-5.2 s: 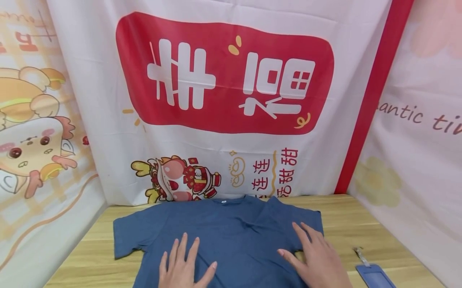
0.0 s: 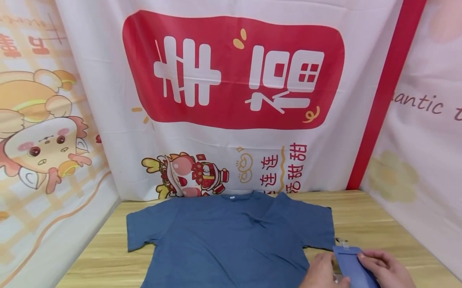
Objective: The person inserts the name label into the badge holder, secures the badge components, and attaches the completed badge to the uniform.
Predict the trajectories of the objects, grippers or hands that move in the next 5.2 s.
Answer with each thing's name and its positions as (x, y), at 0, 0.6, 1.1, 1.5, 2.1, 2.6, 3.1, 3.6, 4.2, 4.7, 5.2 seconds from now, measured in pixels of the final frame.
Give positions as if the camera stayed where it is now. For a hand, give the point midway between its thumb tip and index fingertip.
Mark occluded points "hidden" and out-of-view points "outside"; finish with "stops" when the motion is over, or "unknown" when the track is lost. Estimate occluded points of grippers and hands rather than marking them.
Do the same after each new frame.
blue badge holder: hidden (344, 268) (339, 268) (336, 267) (320, 267) (292, 258) (263, 252) (250, 247) (246, 253) (240, 261) (239, 268)
metal badge clip with safety pin: hidden (335, 243) (331, 244) (327, 242) (312, 239) (286, 230) (259, 225) (246, 221) (245, 226) (237, 233) (235, 237)

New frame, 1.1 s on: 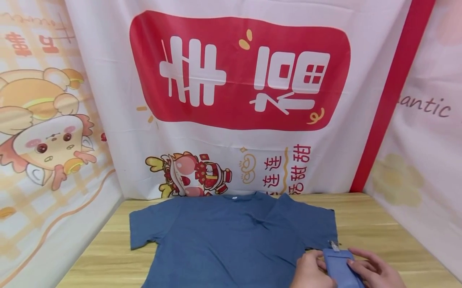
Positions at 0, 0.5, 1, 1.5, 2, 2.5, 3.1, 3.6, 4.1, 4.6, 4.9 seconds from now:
blue badge holder: (342, 270) (339, 269) (323, 270) (294, 259) (266, 253) (253, 248) (249, 253) (243, 262) (241, 268) (238, 272) (247, 277)
metal badge clip with safety pin: (334, 246) (330, 244) (315, 241) (289, 231) (262, 226) (249, 221) (248, 226) (240, 233) (237, 237) (233, 239) (240, 239)

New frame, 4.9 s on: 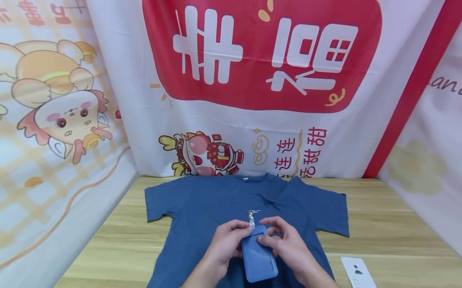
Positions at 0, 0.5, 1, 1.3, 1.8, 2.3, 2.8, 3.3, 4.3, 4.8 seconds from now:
blue badge holder: (258, 254) (267, 259) (263, 259) (261, 259) (261, 260) (259, 261) (256, 260) (255, 260) stops
left hand: (249, 225) (255, 227) (248, 217) (244, 213) (244, 214) (245, 215) (247, 213) (248, 214) (246, 214) (244, 213)

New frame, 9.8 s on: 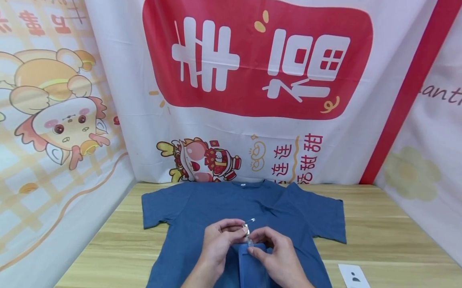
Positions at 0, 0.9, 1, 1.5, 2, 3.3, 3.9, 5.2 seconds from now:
metal badge clip with safety pin: (248, 232) (248, 234) (247, 234) (248, 235) (244, 234) (244, 232) (240, 229) (233, 228)
left hand: (243, 223) (244, 225) (244, 225) (244, 225) (239, 223) (240, 219) (236, 218) (227, 215)

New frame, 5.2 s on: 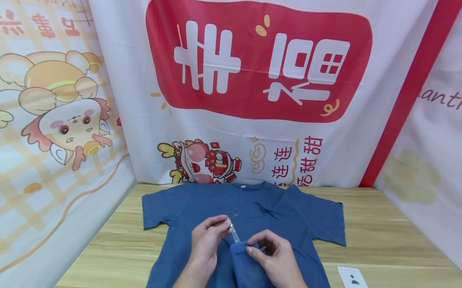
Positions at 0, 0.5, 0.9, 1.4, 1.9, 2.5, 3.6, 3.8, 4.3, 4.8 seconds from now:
blue badge holder: (248, 267) (251, 265) (251, 265) (252, 264) (252, 264) (252, 264) (257, 250) (256, 247) (251, 235) (249, 234)
metal badge clip with safety pin: (232, 229) (220, 239) (217, 244) (217, 245) (218, 245) (216, 246) (216, 251) (216, 251) hidden hidden
left hand: (227, 216) (217, 224) (215, 231) (215, 232) (217, 233) (214, 233) (226, 220) (232, 221) (242, 226) (241, 229)
right hand: (243, 243) (246, 240) (247, 240) (247, 241) (248, 240) (248, 240) (258, 223) (256, 221) (254, 211) (252, 217)

